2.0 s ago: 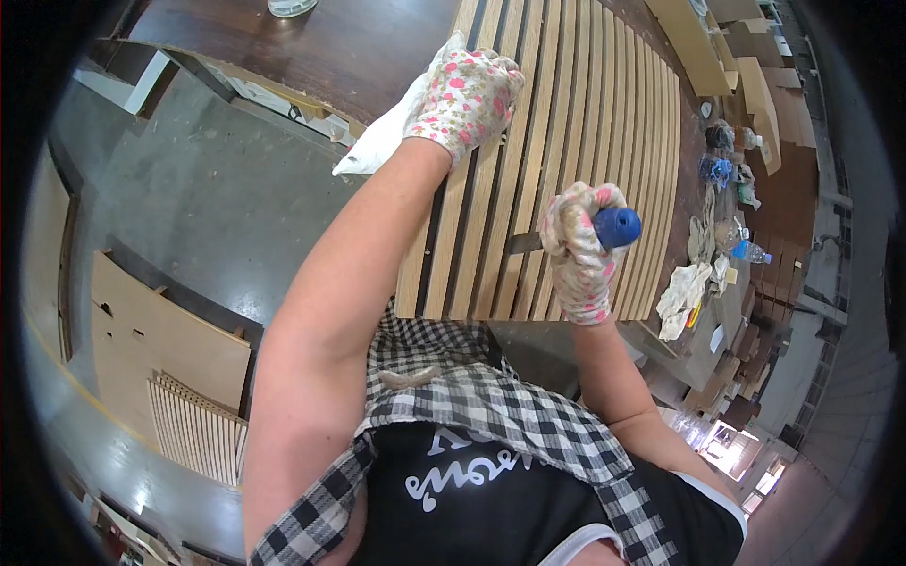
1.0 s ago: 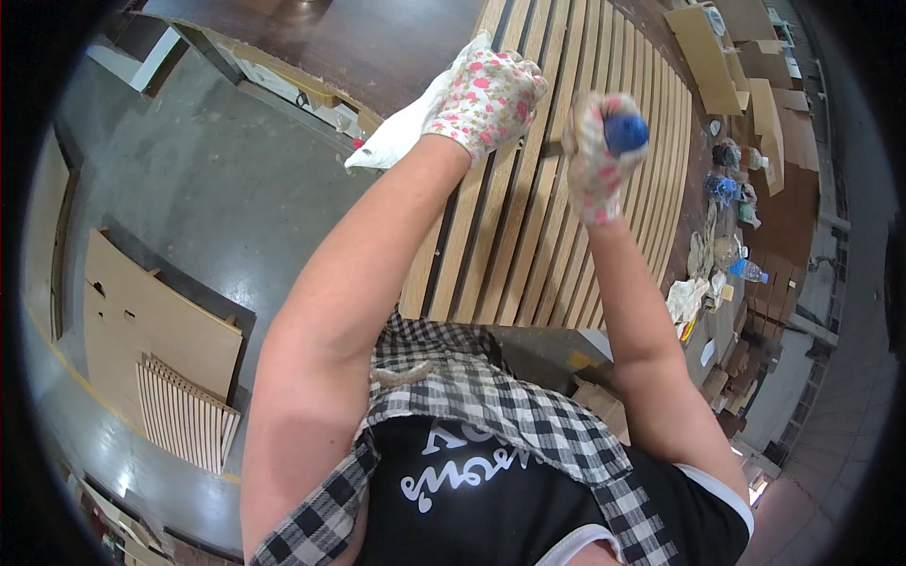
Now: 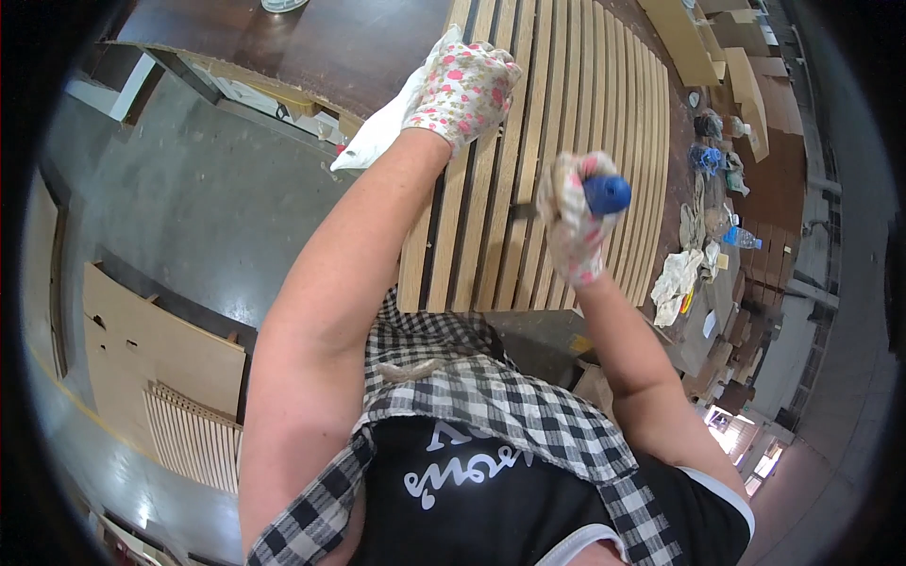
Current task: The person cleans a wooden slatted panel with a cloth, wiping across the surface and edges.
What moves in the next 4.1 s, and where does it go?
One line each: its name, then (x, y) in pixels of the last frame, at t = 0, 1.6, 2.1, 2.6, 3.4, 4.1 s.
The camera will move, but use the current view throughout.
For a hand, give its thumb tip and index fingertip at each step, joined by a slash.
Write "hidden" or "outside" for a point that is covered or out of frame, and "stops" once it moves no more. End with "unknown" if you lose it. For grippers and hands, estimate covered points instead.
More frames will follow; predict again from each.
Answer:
blue-handled scraper: (587, 198) (570, 261) (563, 309) (559, 355) (563, 345) (573, 254)
white cloth: (378, 132) (383, 123) (384, 120) (385, 122) (396, 113) (386, 109)
left hand: (490, 88)/(505, 75) (501, 90)/(514, 76) (511, 84)/(516, 79) (507, 84)/(513, 83) (517, 95)/(517, 89) (503, 89)/(514, 74)
right hand: (587, 180)/(570, 179) (591, 260)/(554, 245) (571, 282)/(548, 280) (541, 324)/(536, 323) (545, 321)/(542, 324) (567, 236)/(560, 227)

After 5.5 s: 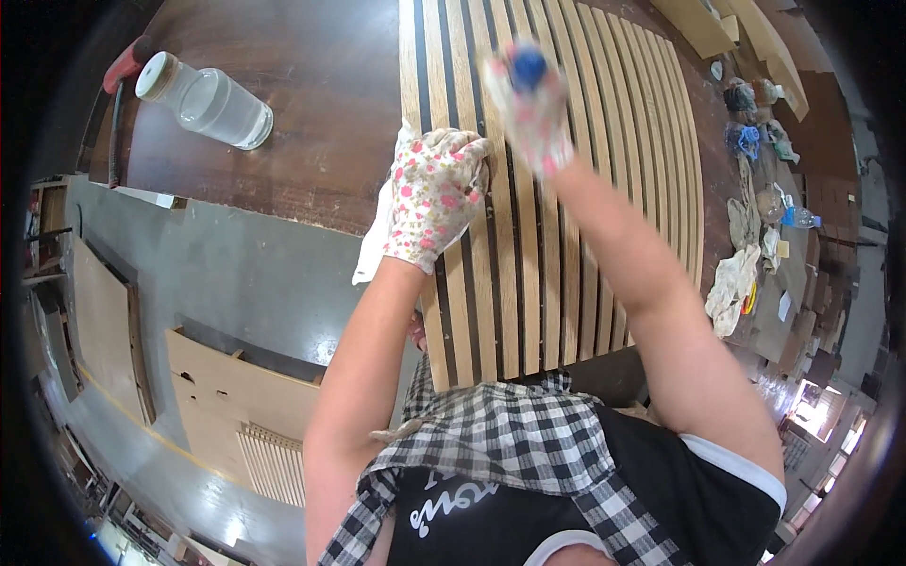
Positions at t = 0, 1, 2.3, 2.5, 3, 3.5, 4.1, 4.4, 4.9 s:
blue-handled scraper: (525, 74) (609, 171) (580, 180) (582, 277) (596, 384) (564, 346) (584, 291) stops
white cloth: (377, 238) (389, 200) hidden hidden (396, 253) (380, 241) (393, 234) (400, 230) hidden
left hand: (472, 172)/(482, 149) (475, 177)/(482, 159) (464, 178)/(474, 164) (461, 172)/(471, 160) (456, 153)/(462, 138) (446, 144)/(453, 131) (457, 145)/(462, 130) stops
right hand: (484, 64)/(495, 77) (588, 138)/(593, 149) (557, 155)/(558, 147) (568, 254)/(561, 257) (580, 379)/(574, 379) (550, 337)/(536, 333) (564, 285)/(565, 280) (561, 297)/(564, 285) (560, 282)/(558, 278)

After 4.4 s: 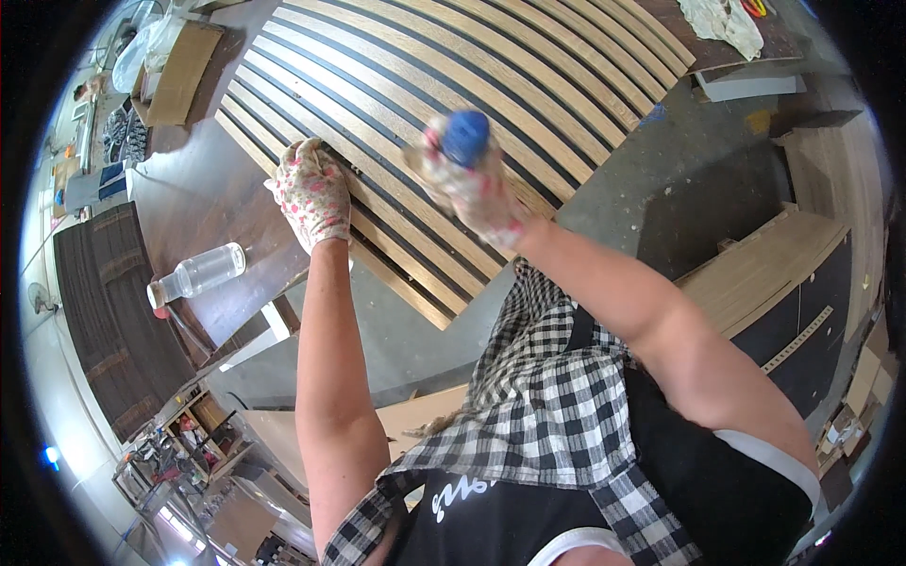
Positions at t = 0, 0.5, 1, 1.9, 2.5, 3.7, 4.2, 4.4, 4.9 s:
blue-handled scraper: (460, 144) (478, 146) (475, 156) (345, 47) (401, 96) (464, 125) (390, 70) (283, 27) (283, 34)
white cloth: (347, 238) hidden hidden hidden hidden hidden (300, 261) (297, 249) (302, 254)
left hand: (322, 160)/(317, 145) (320, 160)/(316, 146) (319, 159)/(314, 146) (331, 163)/(325, 145) (329, 177)/(325, 151) (329, 170)/(325, 151) (332, 182)/(325, 152) stops
right hand: (439, 174)/(443, 160) (441, 161)/(441, 159) (424, 168)/(433, 161) (320, 91)/(327, 87) (364, 113)/(366, 114) (477, 118)/(432, 119) (361, 90)/(357, 81) (252, 40)/(264, 40) (256, 50)/(265, 46)

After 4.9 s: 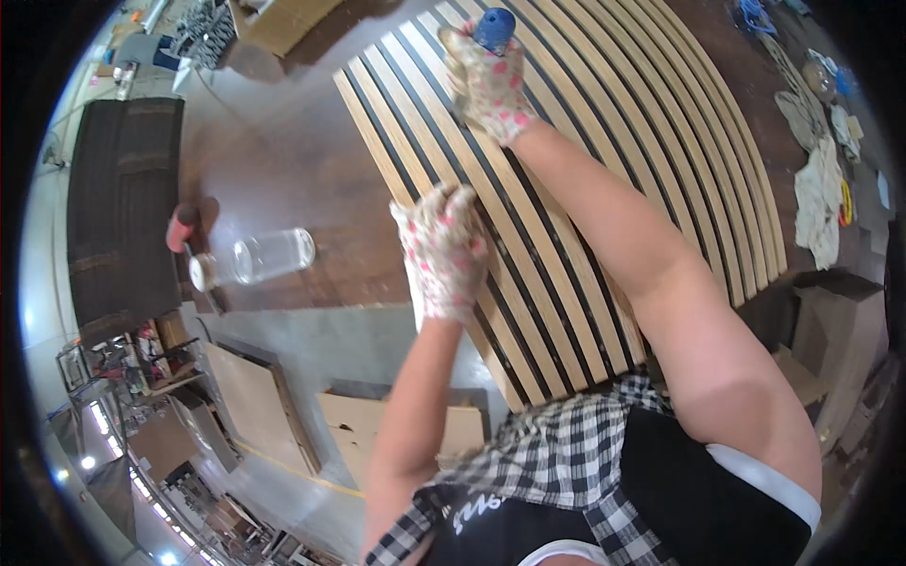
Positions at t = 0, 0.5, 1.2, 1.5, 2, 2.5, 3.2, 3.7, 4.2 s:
blue-handled scraper: (488, 40) (624, 329) (588, 317) (601, 371) (581, 335) (558, 266) (582, 345) (564, 247) (548, 178)
white cloth: (415, 286) (441, 299) (451, 298) (447, 299) (446, 295) (447, 295) (446, 294) (455, 302) (402, 244)
left hand: (464, 226)/(470, 199) (425, 220)/(418, 206) (430, 213)/(429, 199) (427, 212)/(425, 198) (427, 213)/(423, 197) (428, 211)/(422, 195) (425, 211)/(421, 195) (432, 220)/(428, 200) (445, 228)/(443, 207)
right hand: (449, 37)/(461, 39) (596, 315)/(598, 318) (570, 313)/(560, 308) (572, 360)/(570, 356) (558, 341)/(553, 331) (523, 295)/(525, 282) (551, 321)/(552, 325) (527, 238)/(531, 239) (510, 177)/(516, 185)

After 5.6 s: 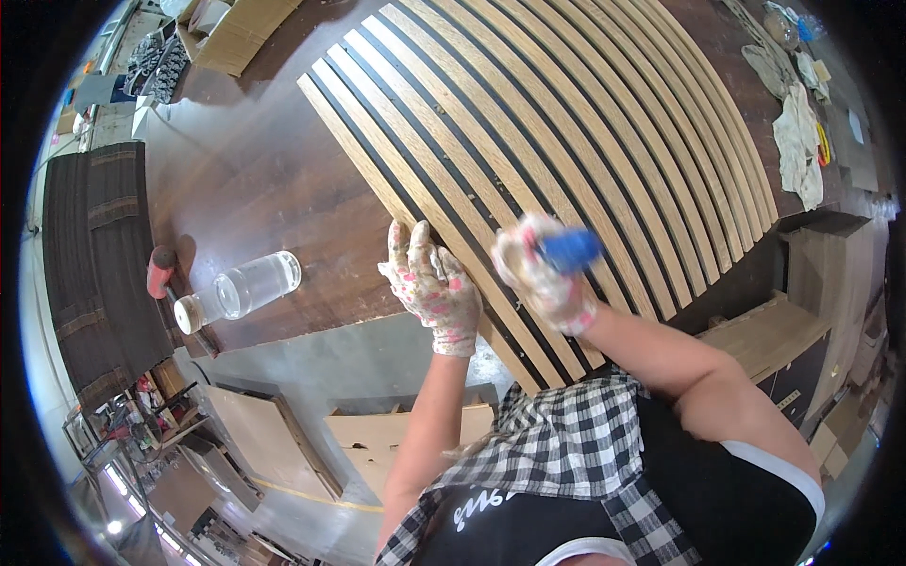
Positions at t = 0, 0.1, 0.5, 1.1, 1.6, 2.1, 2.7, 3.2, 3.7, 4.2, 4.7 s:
blue-handled scraper: (556, 255) (514, 174) (559, 240) (524, 205) (510, 200) (527, 215) (583, 292) (389, 67) (419, 84) (359, 43) (403, 56)
left hand: (440, 254)/(424, 227) (440, 251)/(424, 224) (432, 245)/(414, 223) (430, 249)/(414, 225) (426, 244)/(409, 221) (424, 245)/(408, 220) (414, 248)/(402, 226) (442, 257)/(422, 237) (448, 269)/(429, 244) stops
right hand: (506, 235)/(502, 234) (469, 184)/(466, 178) (519, 232)/(524, 241) (480, 225)/(477, 206) (472, 234)/(477, 213) (498, 224)/(502, 216) (574, 294)/(550, 292) (347, 67)/(361, 74) (386, 89)/(383, 89) (333, 62)/(336, 52) (370, 66)/(374, 70)

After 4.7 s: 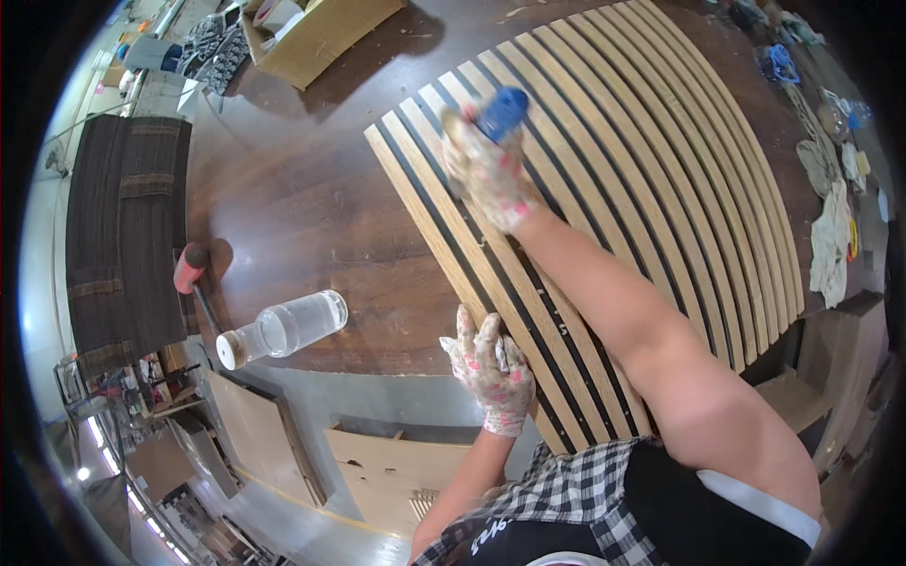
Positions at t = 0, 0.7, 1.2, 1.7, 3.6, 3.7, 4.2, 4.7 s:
blue-handled scraper: (495, 125) (483, 130) (426, 61) (421, 48) (480, 136) (450, 73) (456, 97) (489, 158)
right hand: (459, 128)/(462, 133) (442, 132)/(444, 131) (403, 67)/(401, 73) (391, 49)/(400, 46) (446, 126)/(453, 131) (413, 75)/(420, 78) (432, 88)/(435, 92) (445, 159)/(449, 155)

